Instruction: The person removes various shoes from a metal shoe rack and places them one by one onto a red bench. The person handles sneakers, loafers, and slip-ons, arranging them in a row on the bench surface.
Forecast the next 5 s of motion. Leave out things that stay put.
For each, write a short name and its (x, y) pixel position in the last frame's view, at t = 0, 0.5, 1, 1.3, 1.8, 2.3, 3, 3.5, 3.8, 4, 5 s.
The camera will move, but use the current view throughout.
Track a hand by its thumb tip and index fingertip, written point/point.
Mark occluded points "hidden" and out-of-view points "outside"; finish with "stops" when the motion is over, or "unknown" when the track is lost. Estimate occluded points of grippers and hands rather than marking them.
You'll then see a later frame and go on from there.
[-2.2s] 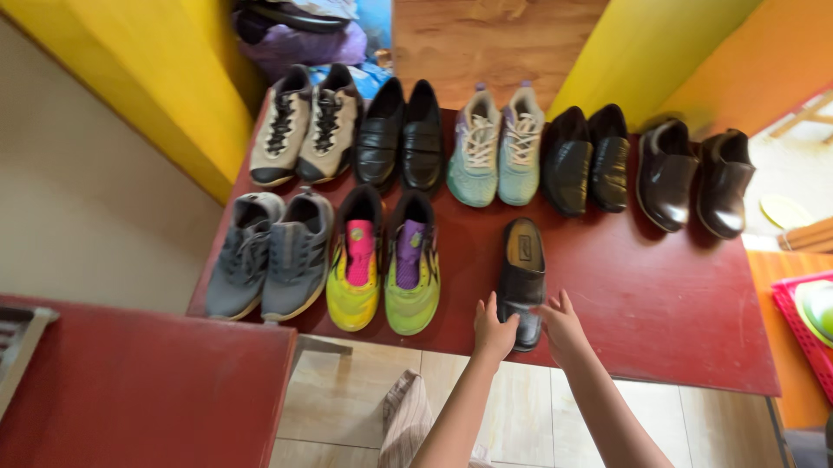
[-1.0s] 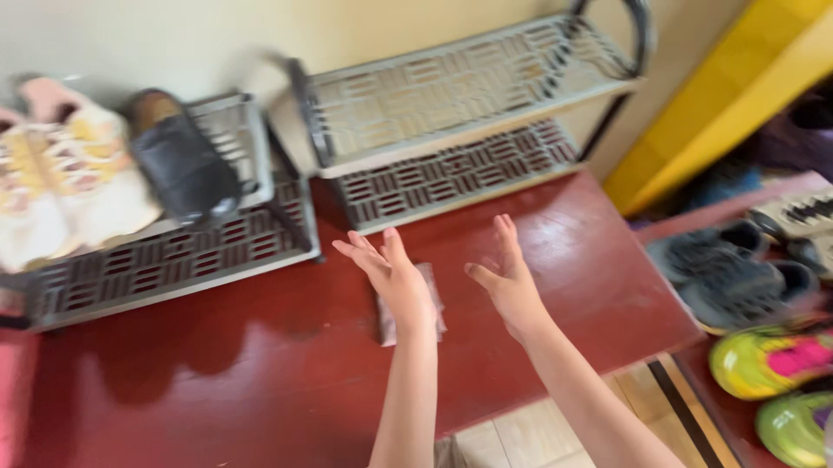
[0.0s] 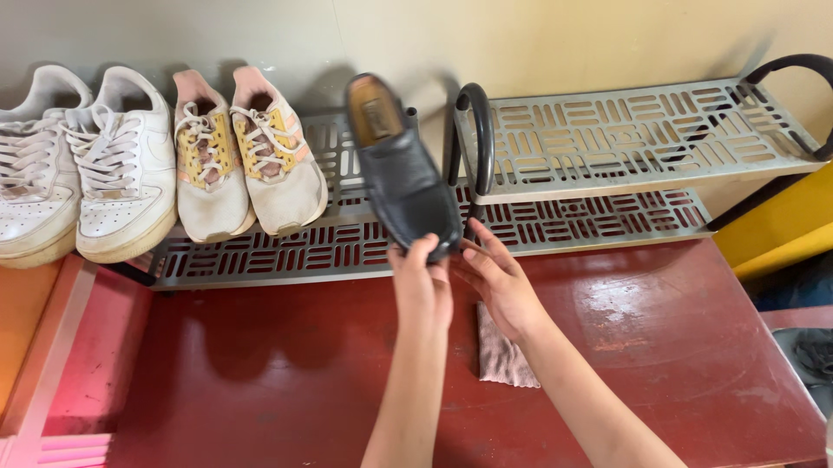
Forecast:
black leather slip-on shoe: (401, 166) (563, 173) outside outside outside outside outside outside stops
left hand: (428, 238)/(413, 229) (573, 282)/(541, 251) outside/(831, 386) outside outside outside outside outside outside (740, 372)/(679, 322) (287, 208)/(284, 209)
right hand: (471, 252)/(471, 220) (591, 278)/(607, 232) outside outside outside outside outside outside outside (771, 385)/(764, 350) (350, 248)/(351, 226)

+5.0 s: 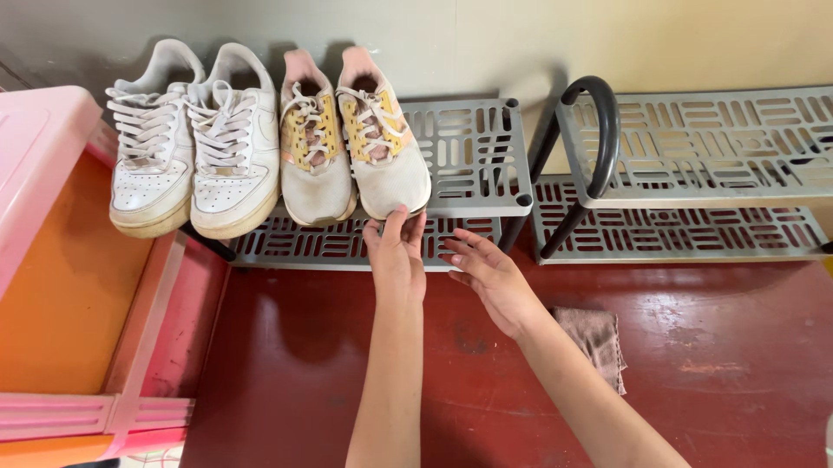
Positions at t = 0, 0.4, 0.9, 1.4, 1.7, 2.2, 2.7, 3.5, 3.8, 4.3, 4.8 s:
beige sneaker with yellow and pink trim: (381, 137) (387, 142) (411, 161) (601, 189) (784, 258) outside outside outside outside outside outside
left hand: (398, 209)/(388, 207) (393, 202)/(404, 201) (426, 223)/(415, 222) (580, 297)/(555, 266) (715, 363)/(685, 318) outside outside outside outside outside outside
right hand: (459, 255)/(454, 232) (468, 249)/(464, 227) (487, 247)/(481, 225) (602, 269)/(605, 237) (757, 344)/(763, 309) outside outside outside outside outside outside

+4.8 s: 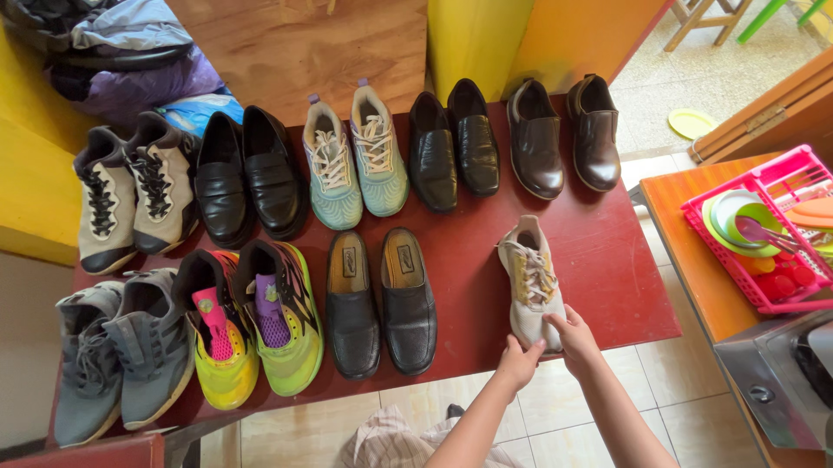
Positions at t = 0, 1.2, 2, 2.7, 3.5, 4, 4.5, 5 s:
beige sneaker with yellow and pink trim: (532, 286) hidden hidden hidden hidden hidden hidden (558, 293)
left hand: (543, 340)/(526, 340) outside outside unknown
right hand: (547, 315)/(546, 305) outside outside unknown

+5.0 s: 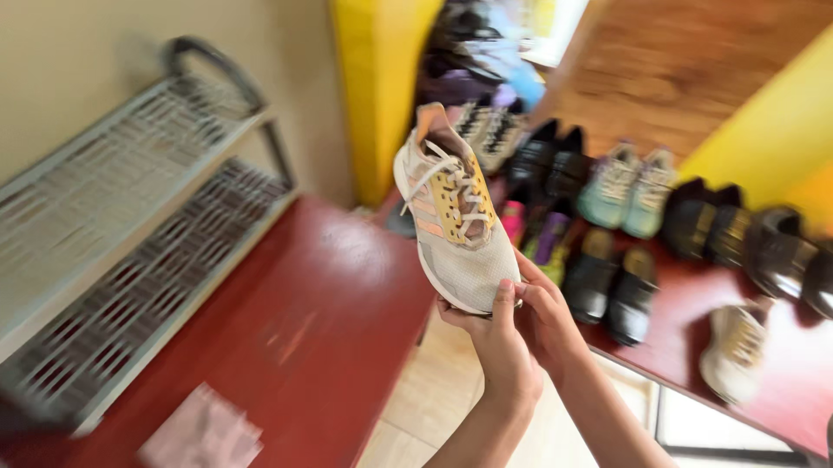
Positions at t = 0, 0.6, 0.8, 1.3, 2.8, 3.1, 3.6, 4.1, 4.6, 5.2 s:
beige sneaker with yellow and pink trim: (457, 212) (662, 228) (670, 242) (655, 281) (686, 275) (686, 275) hidden hidden hidden hidden
left hand: (502, 284)/(448, 282) (660, 278)/(621, 272) (656, 285)/(638, 283) (655, 324)/(637, 320) (686, 263)/(646, 232) (574, 208)/(527, 189) (322, 268)/(265, 259) (151, 339)/(68, 355) outside outside
right hand: (513, 286)/(496, 245) (672, 277)/(669, 255) (672, 282)/(677, 268) (667, 317)/(669, 312) (670, 261)/(705, 234) (588, 223)/(590, 203) (366, 243)/(350, 232) (207, 304)/(188, 278) (105, 359)/(60, 298) outside

